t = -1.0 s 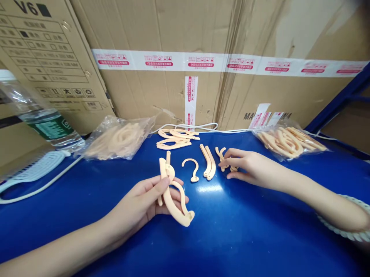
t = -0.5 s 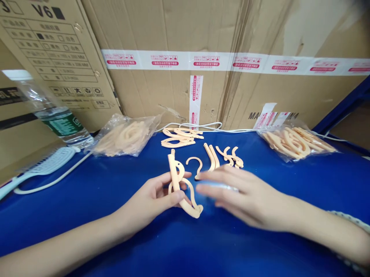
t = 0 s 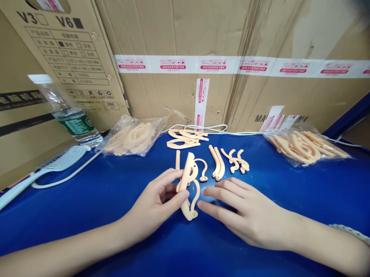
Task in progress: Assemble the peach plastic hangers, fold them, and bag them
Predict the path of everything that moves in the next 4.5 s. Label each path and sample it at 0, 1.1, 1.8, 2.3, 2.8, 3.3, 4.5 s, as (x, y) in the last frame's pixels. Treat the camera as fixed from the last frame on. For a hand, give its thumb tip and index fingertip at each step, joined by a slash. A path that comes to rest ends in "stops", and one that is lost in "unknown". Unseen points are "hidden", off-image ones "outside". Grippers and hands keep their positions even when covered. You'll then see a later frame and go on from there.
peach curved hanger arm: (184, 192) (183, 176) (190, 199) (192, 196) (172, 196) (180, 191) (177, 206)
peach hanger hook: (197, 189) (203, 208) (189, 218) (179, 226) (196, 193) (198, 174) (230, 196)
small peach hanger end piece: (191, 169) (216, 185) (228, 219) (211, 214) (248, 149) (236, 163) (239, 162)
left hand: (192, 191)/(197, 179) (184, 180)/(190, 169) (188, 199)/(190, 196) (192, 200)/(181, 210) (181, 169)/(178, 174) (178, 168)/(174, 177) (202, 223)/(199, 229)
right hand: (219, 215)/(199, 206) (225, 188)/(212, 168) (207, 202)/(205, 216) (215, 220)/(209, 226) (250, 151)/(240, 149) (241, 166)/(224, 159) (211, 229)/(212, 224)

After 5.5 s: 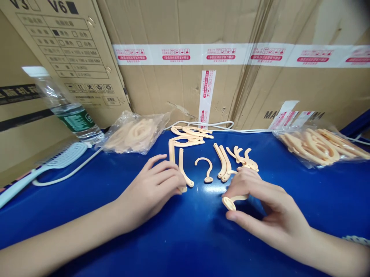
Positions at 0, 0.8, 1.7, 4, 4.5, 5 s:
peach curved hanger arm: (173, 163) (177, 163) (182, 161) stops
peach hanger hook: (240, 192) (203, 164) (210, 163) stops
left hand: (181, 187)/(186, 191) (187, 208)/(202, 191) (183, 216)/(203, 196) (180, 203)/(199, 197) (180, 203)/(198, 198) (180, 201)/(198, 191)
right hand: (227, 212)/(229, 208) (205, 180)/(201, 178) (234, 174)/(227, 167) unknown

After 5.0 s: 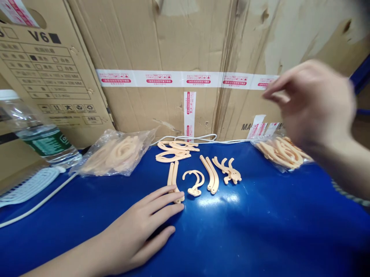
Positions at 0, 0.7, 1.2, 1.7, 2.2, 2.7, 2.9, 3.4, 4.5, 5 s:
peach curved hanger arm: (184, 146) (184, 146) (180, 144) (186, 165) (171, 251) (151, 213) (147, 212) (167, 244) outside (137, 251)
peach curved hanger arm: hidden hidden (181, 147) (196, 173) (204, 260) (194, 226) (199, 223) (182, 223) outside (156, 252)
peach hanger hook: hidden hidden hidden (200, 164) (198, 235) (174, 190) (172, 189) hidden (182, 271) (150, 257)
small peach hanger end piece: hidden hidden hidden (217, 160) (210, 216) (218, 208) (209, 184) (223, 197) (245, 266) (242, 159)
small peach hanger end piece: hidden hidden hidden (213, 154) (196, 210) (154, 175) (153, 175) (199, 218) (194, 272) (165, 230)
left hand: (168, 224)/(186, 210) (166, 218)/(183, 204) (166, 218)/(183, 208) (165, 199)/(174, 189) (188, 230)/(192, 220) (162, 193)/(164, 196) (160, 190)/(162, 192) (174, 230)/(189, 218) (192, 243)/(185, 271) (180, 211)/(184, 227)

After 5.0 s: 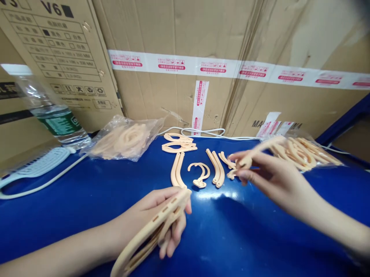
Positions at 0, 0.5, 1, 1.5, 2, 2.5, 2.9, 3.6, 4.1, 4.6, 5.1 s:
peach curved hanger arm: (147, 231) (160, 228) (166, 230) (169, 234) (176, 217) (172, 212) (166, 198) (167, 198) (170, 200) (173, 199) (174, 199)
peach curved hanger arm: (162, 235) (194, 216) (197, 211) (197, 207) (224, 192) (240, 191) (244, 153) (227, 171) (226, 166) stops
peach hanger hook: (156, 239) (171, 223) (178, 213) (188, 208) (198, 197) (197, 193) (186, 179) (187, 179) (191, 181) (194, 181) (195, 180)
small peach hanger end piece: (257, 152) (250, 165) (251, 171) stops
small peach hanger end piece: (171, 215) (169, 200) (171, 200) (168, 198) (173, 187) (167, 184) (160, 172) (163, 171) (166, 173) (171, 171) (173, 170)
left hand: (188, 198)/(190, 215) (182, 199)/(187, 192) (183, 187)/(191, 179) (181, 182)/(194, 190) (190, 198)/(194, 217) (187, 191)/(188, 217) (179, 180)/(184, 201) (183, 180)/(183, 201) (184, 186)/(185, 199) (185, 192)/(185, 193) (185, 189)/(187, 193)
right hand: (238, 171)/(233, 166) (245, 167)/(234, 159) (227, 222)/(206, 211) (211, 257)/(201, 258) (217, 230)/(205, 232) (219, 224)/(214, 232) (241, 165)/(235, 167) (233, 174)/(221, 179) (225, 189)/(210, 185) (226, 185)/(213, 180) (225, 186)/(213, 178)

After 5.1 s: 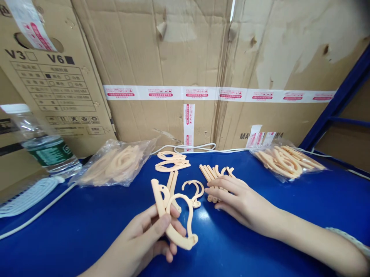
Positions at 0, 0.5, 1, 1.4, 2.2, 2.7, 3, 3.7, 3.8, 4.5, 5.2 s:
peach curved hanger arm: (166, 225) (172, 228) (173, 216) (175, 209) (182, 226) (154, 246) (164, 230) (175, 241) (178, 242) (173, 252) (151, 240)
peach hanger hook: (187, 202) (200, 211) (201, 245) (178, 245) outside (181, 245) (190, 212) (197, 211) (204, 207) (217, 218) (214, 237)
small peach hanger end piece: (164, 193) (178, 190) (197, 216) (216, 229) (203, 258) (242, 165) (238, 175) (232, 182) stops
left hand: (176, 213)/(180, 216) (180, 214)/(188, 213) (182, 216)/(185, 230) (173, 216)/(184, 197) (183, 230)/(177, 242) (176, 207)/(174, 216) (168, 202)/(166, 212) (177, 215)/(170, 223) (174, 213)/(169, 206) (197, 274)/outside (183, 276)/outside
right hand: (218, 204)/(206, 196) (211, 252)/(186, 248) (211, 222)/(196, 200) (203, 210)/(198, 211) (203, 262)/outside (241, 170)/(235, 172) (239, 174)/(231, 176) (211, 270)/(193, 251) (210, 271)/(202, 253) outside/(201, 265) outside/(200, 267)

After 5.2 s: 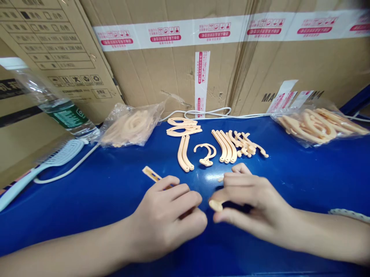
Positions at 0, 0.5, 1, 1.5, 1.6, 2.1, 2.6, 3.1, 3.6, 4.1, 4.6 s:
peach curved hanger arm: (168, 187) (170, 152) (176, 151) stops
peach hanger hook: (224, 189) (233, 173) (215, 153) (207, 143) stops
left hand: (198, 210)/(195, 223) (174, 169)/(185, 172) (177, 174)/(188, 173) (176, 174)/(186, 173) (176, 174)/(184, 174) (173, 175)/(181, 175) (173, 174)/(181, 172) (174, 173)/(179, 175) (173, 172)/(179, 173) (167, 166)/(172, 167) (167, 164)/(171, 164)
right hand: (214, 213)/(212, 206) (218, 190)/(218, 187) (213, 162)/(207, 159) (212, 147)/(205, 143) (224, 140)/(218, 138) (266, 118)/(255, 126) (264, 120)/(254, 125) (258, 120)/(251, 126) (255, 121)/(249, 124) (262, 117)/(253, 123) (263, 116)/(253, 122)

